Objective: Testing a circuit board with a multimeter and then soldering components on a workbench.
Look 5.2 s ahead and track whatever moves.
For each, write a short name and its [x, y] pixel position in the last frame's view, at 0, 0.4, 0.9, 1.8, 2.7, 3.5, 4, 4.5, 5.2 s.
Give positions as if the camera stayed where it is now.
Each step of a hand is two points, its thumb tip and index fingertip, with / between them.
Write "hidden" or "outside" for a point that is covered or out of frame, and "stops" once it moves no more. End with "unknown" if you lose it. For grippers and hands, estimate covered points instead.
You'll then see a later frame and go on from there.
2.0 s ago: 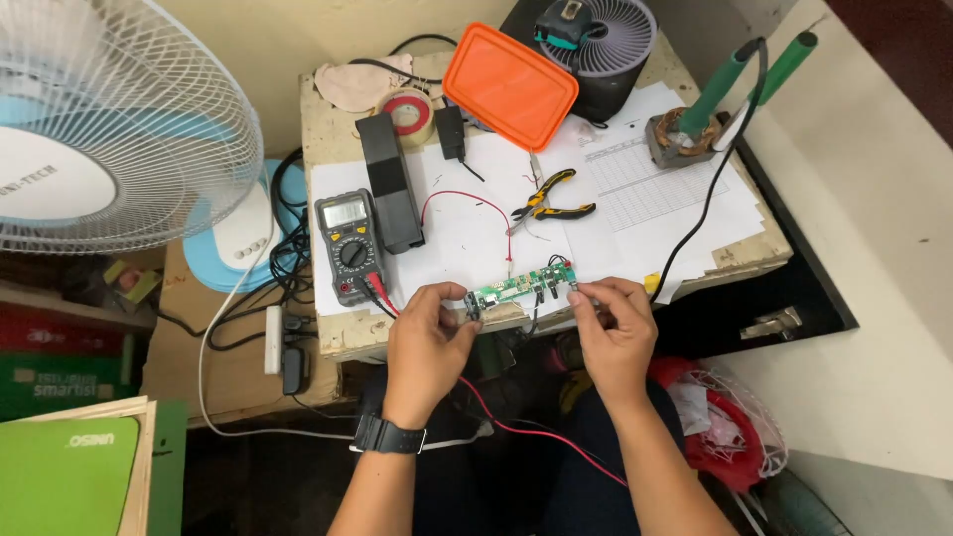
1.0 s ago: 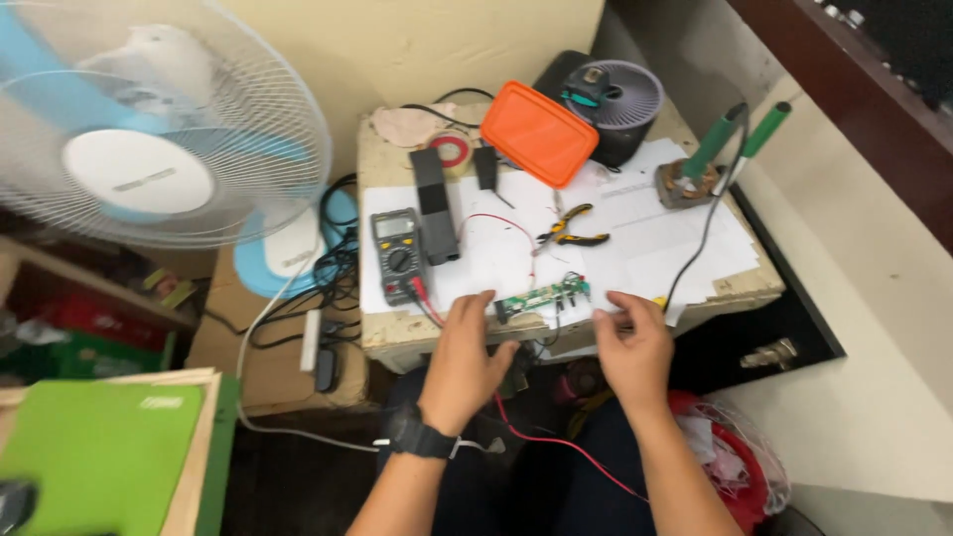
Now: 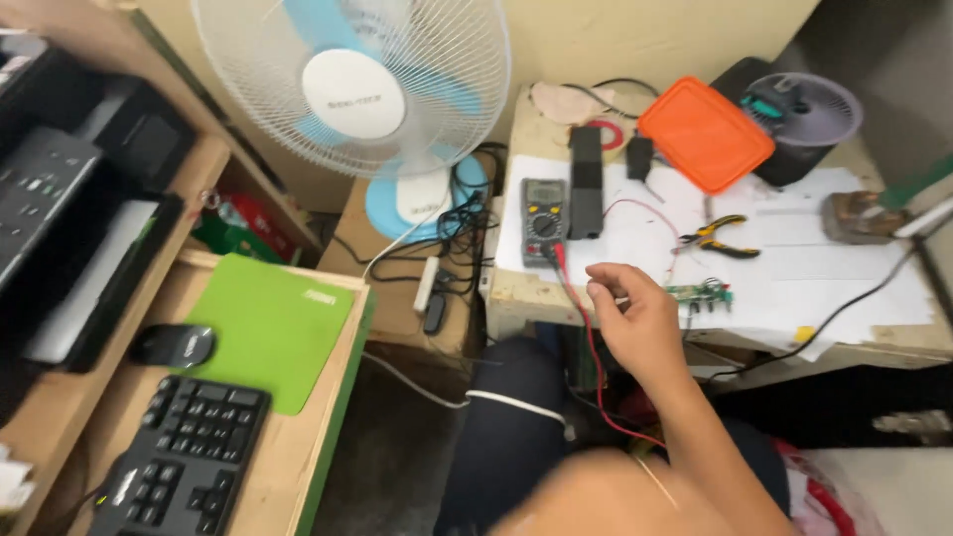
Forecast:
red multimeter probe with lead: [600, 390] [600, 390] [600, 390] [762, 437] [582, 413] [622, 404] [618, 365] [617, 331] [624, 411]
black multimeter probe with lead: hidden hidden hidden [737, 444] [588, 401] [624, 420] [641, 457] [608, 386] [612, 403]
right hand: [597, 290]/[588, 279] [648, 371]/[637, 355] [696, 493]/[697, 461] [790, 476]/[767, 463] [586, 446]/[578, 414] [638, 427]/[625, 406] [678, 450]/[704, 415] [590, 415]/[606, 377] [668, 401]/[646, 381]

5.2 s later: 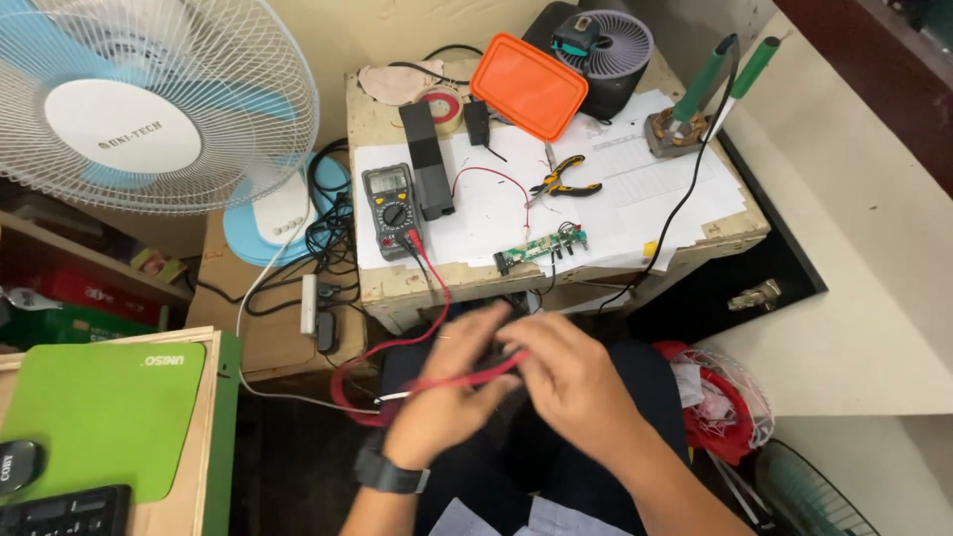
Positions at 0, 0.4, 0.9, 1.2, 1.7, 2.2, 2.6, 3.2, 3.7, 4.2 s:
green circuit board: [541, 247] [541, 247] [541, 247] [541, 247] [541, 247] [544, 252] [540, 264] [535, 276] [533, 285] [528, 289]
red multimeter probe with lead: [484, 374] [509, 393] [639, 333] [684, 265] [662, 245] [601, 246] [599, 256] [603, 277] [606, 283] [603, 285]
black multimeter probe with lead: [491, 365] [502, 388] [502, 316] [508, 287] [500, 240] [483, 281] [482, 289] [477, 302] [472, 311] [467, 305]
left hand: [510, 377]/[504, 316] [537, 368]/[554, 326] [534, 298]/[545, 265] [539, 278]/[536, 268] [515, 230]/[523, 239] [504, 280]/[486, 272] [500, 279]/[483, 285] [488, 287]/[479, 295] [479, 308]/[474, 302] [474, 304]/[469, 297]
right hand: [526, 350]/[500, 337] [549, 366]/[533, 339] [660, 313]/[655, 301] [714, 271]/[682, 258] [638, 233]/[632, 225] [596, 246]/[598, 234] [588, 260]/[588, 254] [581, 281]/[583, 264] [578, 285]/[581, 268] [574, 293]/[580, 276]

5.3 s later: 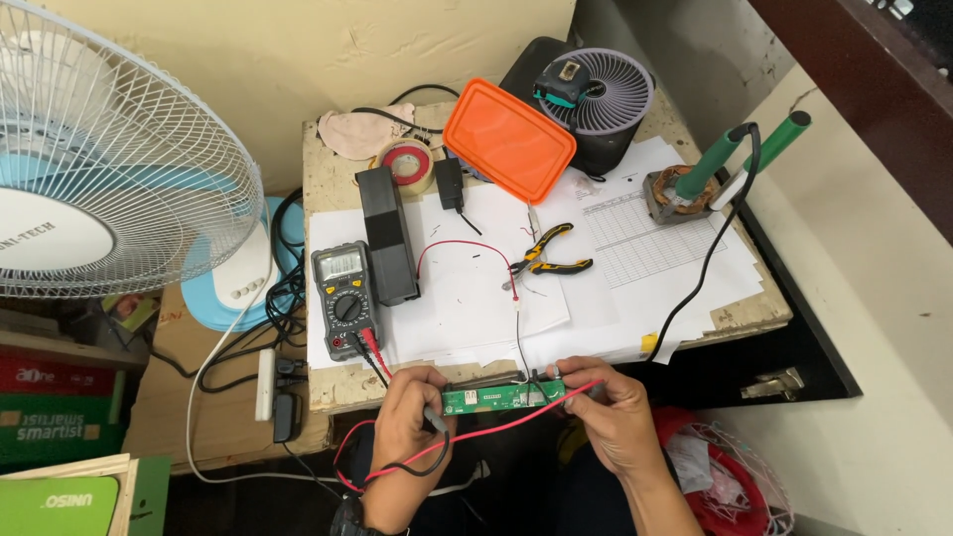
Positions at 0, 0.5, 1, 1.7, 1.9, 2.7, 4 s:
green circuit board: [503, 396] [505, 397] [512, 399] [525, 391] [514, 365] [506, 354] [493, 357]
red multimeter probe with lead: [588, 386] [587, 386] [595, 390] [627, 390] [609, 367] [575, 321] [594, 337]
black multimeter probe with lead: [435, 420] [437, 420] [425, 399] [464, 426] [455, 388] [439, 341] [521, 373]
left hand: [440, 421]/[435, 419] [443, 422]/[436, 419] [489, 435]/[441, 420] [480, 415]/[463, 421] [446, 396]/[456, 381] [464, 351]/[470, 346] [540, 371]/[539, 365]
right hand: [562, 399]/[567, 386] [562, 397]/[566, 383] [566, 390]/[567, 375] [587, 385]/[575, 370] [578, 363]/[564, 353] [556, 338]/[551, 334] [573, 321]/[564, 324]

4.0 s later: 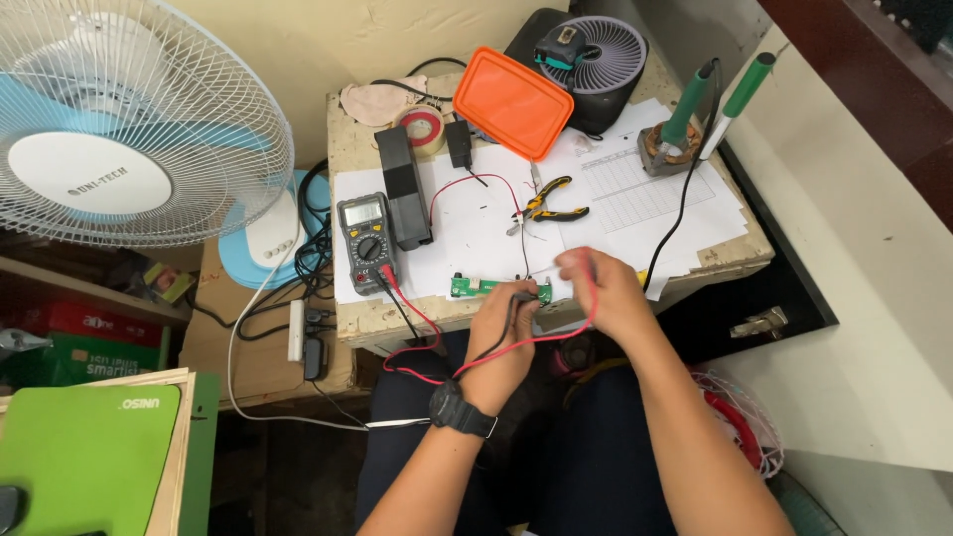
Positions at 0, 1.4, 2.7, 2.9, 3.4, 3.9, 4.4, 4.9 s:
red multimeter probe with lead: [587, 272] [613, 315] [607, 314] [607, 313] [608, 313] [631, 310] [603, 294] [587, 292]
black multimeter probe with lead: [520, 301] [525, 306] [530, 305] [532, 305] [537, 306] [553, 306] [519, 302] [480, 292]
left hand: [537, 299]/[536, 293] [542, 302]/[537, 296] [543, 304]/[539, 297] [544, 303]/[540, 297] [539, 309]/[542, 294] [541, 313]/[547, 293] [511, 297]/[522, 275] [494, 276]/[493, 270]
right hand: [568, 257]/[560, 263] [574, 306]/[577, 304] [572, 305]/[574, 302] [573, 304]/[575, 302] [583, 305]/[576, 302] [611, 299]/[602, 298] [582, 289]/[572, 289] [563, 285]/[559, 282]

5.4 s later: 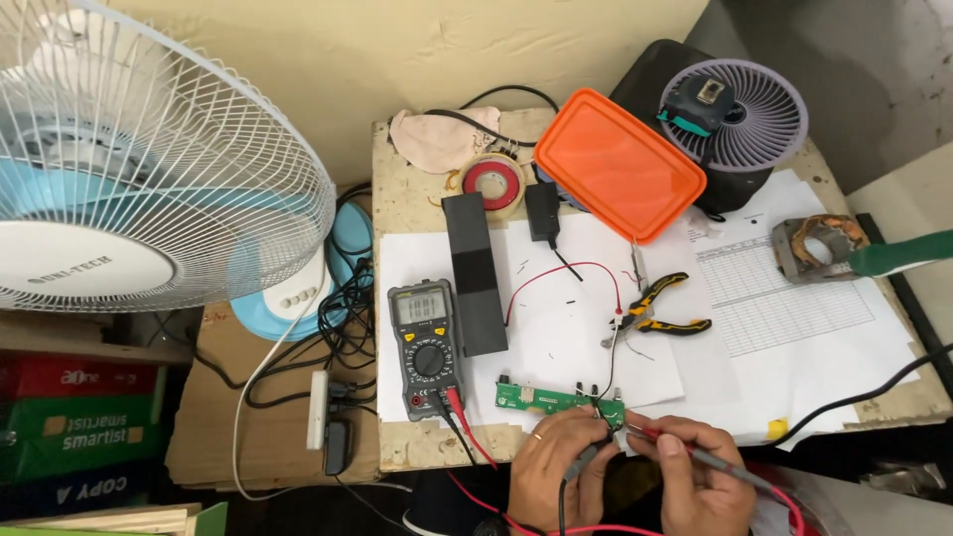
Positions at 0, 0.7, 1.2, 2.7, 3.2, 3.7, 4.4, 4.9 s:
red multimeter probe with lead: [700, 456] [706, 465] [705, 465] hidden hidden [668, 425] [705, 473] outside
black multimeter probe with lead: [584, 459] [594, 468] [592, 473] hidden [460, 449] [456, 450] [604, 482] outside

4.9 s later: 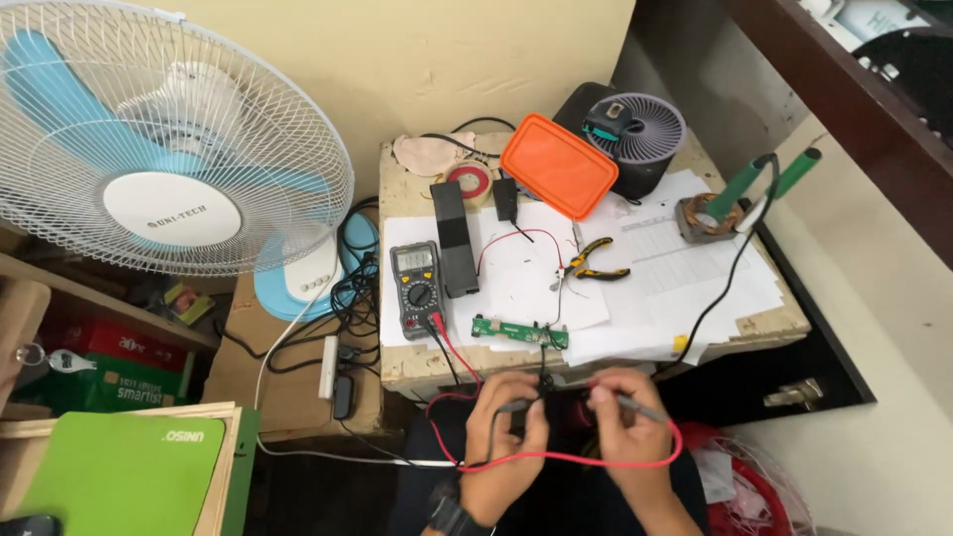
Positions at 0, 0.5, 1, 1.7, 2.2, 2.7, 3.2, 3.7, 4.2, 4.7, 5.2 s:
red multimeter probe with lead: [634, 406] [545, 469] [489, 453] [493, 466] [485, 479] [458, 509] [426, 483] [458, 369] stops
black multimeter probe with lead: [512, 406] [505, 465] [473, 461] [470, 455] [466, 475] [445, 518] [413, 469] [429, 403] [444, 342] stops
left hand: [535, 400]/[539, 399] [539, 458]/[553, 452] [500, 445]/[507, 455] [501, 436]/[507, 446] [497, 525]/[475, 493] outside/[454, 521] [466, 534]/[448, 499] [367, 438]/[378, 434] [335, 386]/[328, 384] [325, 387]/[319, 386] [326, 425]/[308, 411]
right hand: [601, 389]/[596, 388] [538, 492]/[537, 486] [528, 524]/[526, 486] outside [590, 434]/[575, 426] [562, 429]/[545, 421] [565, 423]/[551, 415] [471, 456]/[457, 453] [350, 399]/[372, 381] [350, 393]/[377, 379] [351, 414]/[368, 382]

